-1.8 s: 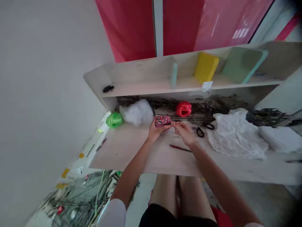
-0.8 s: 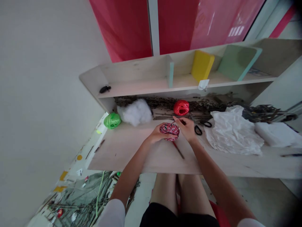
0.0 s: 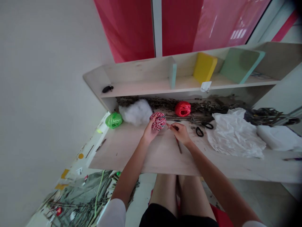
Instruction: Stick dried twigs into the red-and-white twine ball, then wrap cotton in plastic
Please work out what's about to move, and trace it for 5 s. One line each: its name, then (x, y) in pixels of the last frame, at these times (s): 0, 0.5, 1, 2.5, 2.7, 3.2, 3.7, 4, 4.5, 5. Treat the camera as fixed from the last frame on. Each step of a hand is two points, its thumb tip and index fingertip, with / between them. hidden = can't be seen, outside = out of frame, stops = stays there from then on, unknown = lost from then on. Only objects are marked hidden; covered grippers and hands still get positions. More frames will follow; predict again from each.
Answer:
red-and-white twine ball: (158, 121) (158, 122) (157, 121) (165, 127) (163, 125) (171, 132) (168, 131) (170, 132) (157, 122) (155, 121)
thin reddish-brown stick: (178, 144) (180, 148) (172, 144) hidden hidden hidden (174, 142) (175, 143) (170, 140) (163, 136)
left hand: (156, 117)/(158, 115) (155, 117)/(157, 114) (160, 117)/(155, 116) (167, 122)/(166, 121) (165, 119)/(164, 120) (177, 137)/(172, 128) (173, 132)/(171, 125) (173, 132)/(172, 126) (155, 117)/(157, 115) (157, 117)/(154, 115)
right hand: (168, 125)/(170, 131) (165, 130)/(167, 135) (164, 130)/(167, 134) (180, 123)/(178, 126) (179, 125)/(176, 128) (182, 119)/(181, 122) (173, 122)/(176, 126) (173, 121)/(176, 127) (166, 129)/(169, 134) (162, 134)/(166, 138)

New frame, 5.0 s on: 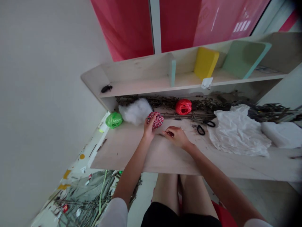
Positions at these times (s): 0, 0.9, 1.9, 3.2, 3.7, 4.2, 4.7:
red-and-white twine ball: (155, 120) (170, 128) (171, 131) (156, 121) (168, 128) (171, 134) (166, 127)
thin reddish-brown stick: (163, 136) hidden hidden hidden (180, 136) (181, 133) (177, 133)
left hand: (157, 116)/(154, 114) (177, 133)/(171, 123) (173, 137)/(172, 126) (158, 117)/(155, 115) (175, 133)/(171, 122) (175, 135)/(173, 127) (167, 123)/(169, 120)

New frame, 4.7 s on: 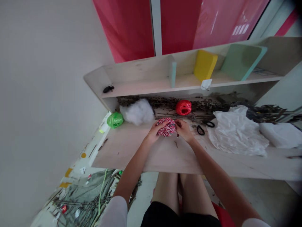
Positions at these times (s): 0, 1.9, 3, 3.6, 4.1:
red-and-white twine ball: (166, 127) (158, 123) (159, 122) (155, 121) (166, 125)
thin reddish-brown stick: (177, 133) (185, 115) (173, 122) (172, 126) (169, 140)
left hand: (168, 123)/(169, 120) (154, 117)/(156, 115) (153, 117)/(156, 114) (155, 115)/(153, 114) (173, 131)/(168, 120)
right hand: (171, 123)/(173, 126) (182, 116)/(184, 117) (167, 125)/(163, 128) (163, 133)/(164, 138) (176, 119)/(175, 125)

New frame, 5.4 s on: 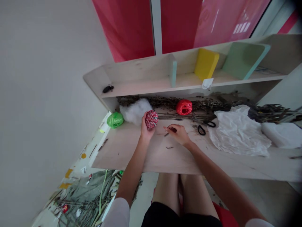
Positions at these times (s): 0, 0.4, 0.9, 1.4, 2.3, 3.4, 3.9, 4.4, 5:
red-and-white twine ball: (151, 120) (155, 121) (167, 129) (170, 132) (172, 136) (164, 126) (170, 134) (160, 123) (160, 123)
thin reddish-brown stick: (167, 134) (165, 135) hidden hidden hidden (173, 139) (183, 140) (177, 142) (170, 143)
left hand: (146, 114)/(148, 111) (152, 114)/(152, 113) (173, 131)/(170, 123) (175, 133)/(172, 122) (176, 137)/(171, 127) (168, 122)/(164, 119) (176, 137)/(174, 129) (156, 118)/(158, 115) (158, 116)/(159, 115)
right hand: (165, 128)/(167, 132) (163, 132)/(165, 136) (178, 118)/(177, 124) (176, 118)/(177, 123) (177, 118)/(177, 122) (171, 123)/(172, 127) (178, 118)/(178, 119) unknown

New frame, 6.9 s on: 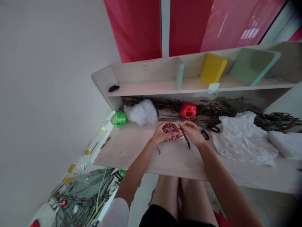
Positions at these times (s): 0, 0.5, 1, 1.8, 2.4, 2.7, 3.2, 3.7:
red-and-white twine ball: (171, 131) (169, 134) (173, 139) (169, 132) (157, 121) (155, 121) stops
thin reddish-brown stick: (179, 132) (182, 128) hidden hidden (173, 141) (172, 144) (169, 136) (184, 123)
left hand: (177, 135)/(173, 126) (172, 130)/(171, 126) (176, 134)/(174, 131) (171, 125)/(167, 124) (155, 115)/(156, 114) (151, 114)/(153, 113) (156, 115)/(151, 115) (153, 114)/(148, 116)

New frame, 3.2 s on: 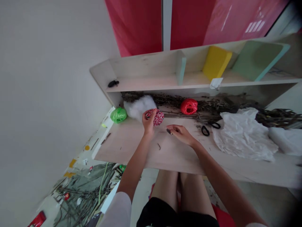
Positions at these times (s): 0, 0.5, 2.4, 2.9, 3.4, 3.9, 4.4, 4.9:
red-and-white twine ball: (155, 117) (153, 118) (151, 117) (154, 116) (157, 117) (164, 120) (175, 129) (168, 123)
thin reddish-brown stick: (169, 132) (185, 119) hidden (191, 122) (192, 123) hidden hidden hidden
left hand: (156, 110)/(151, 111) (153, 110)/(149, 111) (150, 109)/(147, 112) (153, 109)/(151, 110) (151, 109)/(153, 108) (169, 120)/(162, 113) (181, 132)/(175, 118) (166, 115)/(166, 112)
right hand: (169, 129)/(166, 130) (181, 118)/(181, 123) unknown

